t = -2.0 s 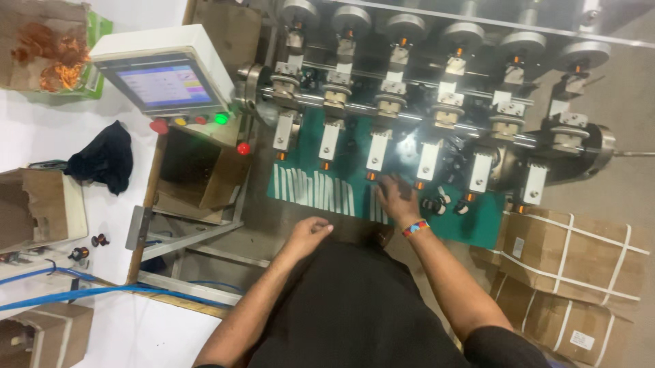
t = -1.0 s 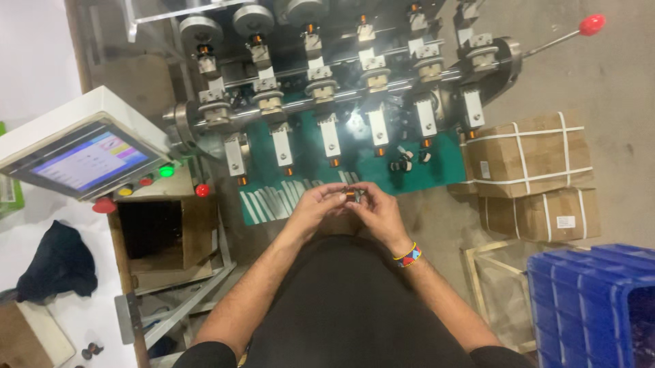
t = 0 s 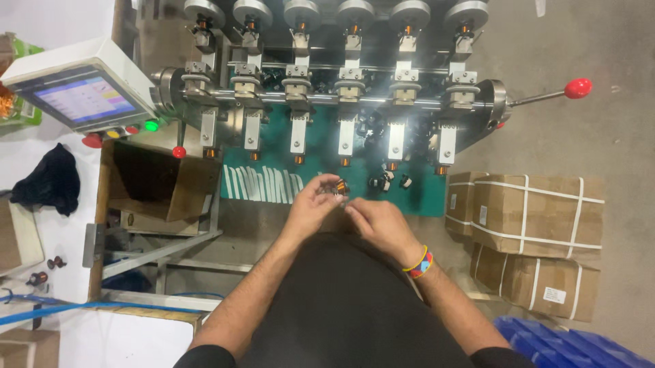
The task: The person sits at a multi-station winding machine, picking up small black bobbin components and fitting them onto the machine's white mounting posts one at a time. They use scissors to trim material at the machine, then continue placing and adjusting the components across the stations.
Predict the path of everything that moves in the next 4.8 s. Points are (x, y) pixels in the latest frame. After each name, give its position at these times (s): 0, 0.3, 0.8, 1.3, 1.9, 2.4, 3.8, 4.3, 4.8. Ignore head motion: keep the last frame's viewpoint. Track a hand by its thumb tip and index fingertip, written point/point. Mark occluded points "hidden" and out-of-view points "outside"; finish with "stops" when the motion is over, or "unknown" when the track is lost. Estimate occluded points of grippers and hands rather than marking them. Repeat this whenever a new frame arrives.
black-handled scissors: hidden hidden hidden hidden hidden hidden hidden (384, 231) (509, 90)
black copper-wound bobbin: (340, 187) (330, 188) (299, 185) (271, 196) (283, 202) (303, 205) hidden hidden hidden
white tape strip: (331, 192) (331, 192) (331, 192) (326, 191) (286, 202) (299, 204) hidden hidden hidden
left hand: (340, 198)/(340, 181) (325, 196)/(325, 182) (294, 194)/(296, 179) (267, 206)/(268, 190) (280, 207)/(287, 190) (294, 201)/(307, 202) (294, 225)/(288, 215) (271, 216)/(271, 217) (284, 214)/(282, 219)
right hand: (351, 210)/(351, 211) (336, 228)/(335, 233) (302, 230)/(303, 234) (317, 177)/(320, 173) (291, 214)/(300, 204) (313, 204)/(311, 196) (403, 139)/(410, 126) (392, 237)/(390, 207) (510, 97)/(520, 78)

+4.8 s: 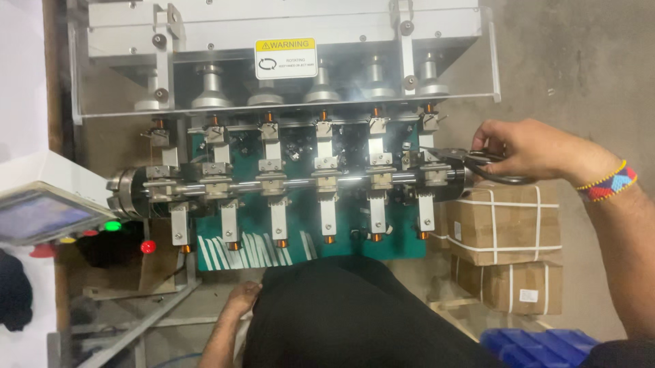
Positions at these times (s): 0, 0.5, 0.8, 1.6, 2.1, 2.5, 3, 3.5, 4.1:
black-handled scissors: (475, 162) (405, 164) (368, 169) (254, 172) (197, 184) (330, 283) hidden hidden hidden
left hand: (270, 277)/(268, 281) (269, 275)/(268, 280) (262, 277)/(262, 280) (211, 283)/(215, 293) (203, 281)/(202, 296) (221, 277)/(224, 282) (260, 277)/(260, 273) (414, 218)/(431, 206) (385, 229)/(383, 232)
right hand: (477, 173)/(482, 147) (416, 179)/(416, 146) (379, 182)/(381, 148) (263, 189)/(267, 152) (213, 201)/(216, 167) (322, 290)/(329, 276) (370, 172)/(384, 163) (357, 276)/(354, 270) (416, 235)/(405, 227)

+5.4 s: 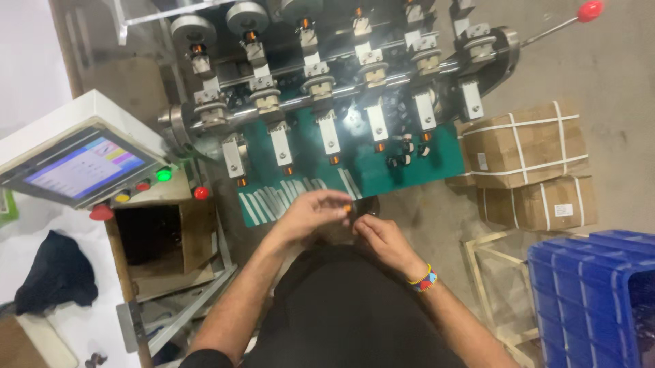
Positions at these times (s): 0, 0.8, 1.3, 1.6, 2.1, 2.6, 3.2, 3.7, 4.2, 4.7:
black copper-wound bobbin: (348, 209) (373, 177) (333, 207) (327, 202) (314, 206) (320, 210) (394, 178) (419, 178) (391, 192) hidden
white tape strip: (352, 184) (352, 184) (352, 184) (337, 214) (336, 215) (333, 202) (378, 177) (394, 186) (377, 200) hidden
left hand: (345, 219)/(351, 204) (358, 190)/(352, 176) (333, 219)/(322, 206) (331, 214)/(320, 194) (326, 216)/(326, 197) (328, 218)/(331, 195) (379, 195)/(362, 157) (400, 199)/(391, 160) (374, 195)/(373, 197) (418, 132)/(436, 109)
right hand: (359, 220)/(356, 227) (371, 209)/(373, 210) (339, 170)/(339, 166) (340, 212)/(336, 202) (344, 228)/(344, 229) (347, 197)/(345, 186) (392, 184)/(388, 176) (404, 182)/(400, 179) (390, 201)/(381, 187) (389, 164)/(391, 149)

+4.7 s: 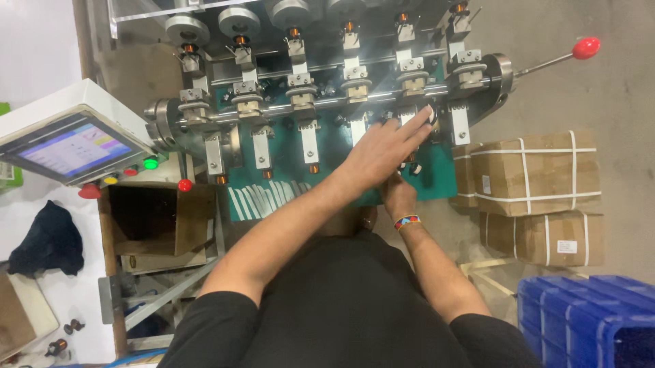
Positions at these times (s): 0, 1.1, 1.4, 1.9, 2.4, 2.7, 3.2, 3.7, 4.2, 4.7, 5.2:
black copper-wound bobbin: hidden (389, 200) (343, 207) (310, 232) (337, 195) (302, 212) (295, 212) (290, 209) (304, 220) (341, 206) (373, 182)
white tape strip: (331, 188) (331, 188) (331, 188) (331, 188) (331, 188) (331, 188) (305, 232) (304, 219) (308, 217) (340, 205) (373, 182)
left hand: (399, 153)/(418, 132) (372, 209)/(373, 188) (338, 218)/(343, 196) (311, 233)/(323, 213) (335, 202)/(334, 185) (306, 220)/(300, 207) (300, 221)/(293, 204) (296, 218)/(298, 199) (300, 220)/(312, 205) (347, 211)/(344, 202) (363, 141)/(358, 134)
right hand: (378, 178)/(382, 164) (390, 192)/(391, 213) (352, 193)/(357, 221) (327, 217)/(329, 217) (337, 225)/(338, 232) (333, 191)/(334, 175) (313, 219)/(311, 212) (314, 236)/(315, 235) (320, 208)/(321, 200) (354, 215)/(347, 203) (368, 188)/(371, 176)

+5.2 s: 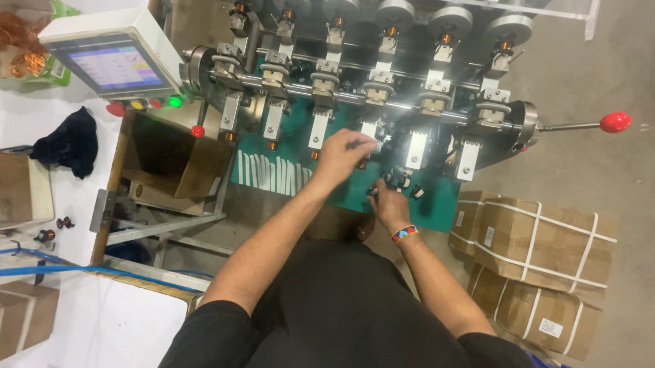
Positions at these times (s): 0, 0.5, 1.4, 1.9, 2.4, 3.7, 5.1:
black copper-wound bobbin: (362, 164) (362, 164) (289, 213) (309, 181) (275, 204) (282, 191) (348, 207)
white tape strip: (311, 181) (311, 181) (311, 181) (309, 184) (308, 187) (298, 192) (351, 208)
left hand: (370, 146)/(369, 138) (362, 180)/(361, 187) (291, 215)/(304, 202) (309, 189)/(311, 175) (281, 213)/(278, 199) (289, 204)/(301, 182) (347, 198)/(352, 203)
right hand: (367, 196)/(374, 186) (367, 175)/(365, 169) (309, 207)/(309, 209) (309, 209)/(311, 210) (304, 172)/(303, 166) (311, 192)/(315, 181) (353, 216)/(351, 197)

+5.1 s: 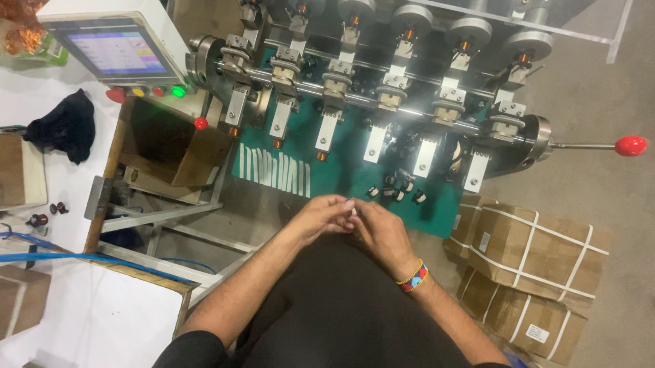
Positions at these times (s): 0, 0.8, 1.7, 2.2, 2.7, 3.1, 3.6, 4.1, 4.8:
black copper-wound bobbin: (321, 156) (321, 156) (329, 175) (339, 178) (348, 180) (277, 168) (250, 169) (274, 166) (336, 188)
white tape strip: (307, 180) (307, 180) (307, 180) (307, 180) (307, 180) (307, 180) (272, 189) (302, 187) (341, 190)
left hand: (351, 200)/(354, 206) (311, 157)/(315, 157) (351, 168)/(369, 155) (365, 162)/(372, 146) (358, 166)/(359, 154) (277, 182)/(277, 168) (263, 186)/(266, 170) (291, 187)/(299, 171) (334, 205)/(339, 177)
right hand: (356, 220)/(355, 200) (341, 186)/(343, 177) (331, 189)/(318, 192) unknown

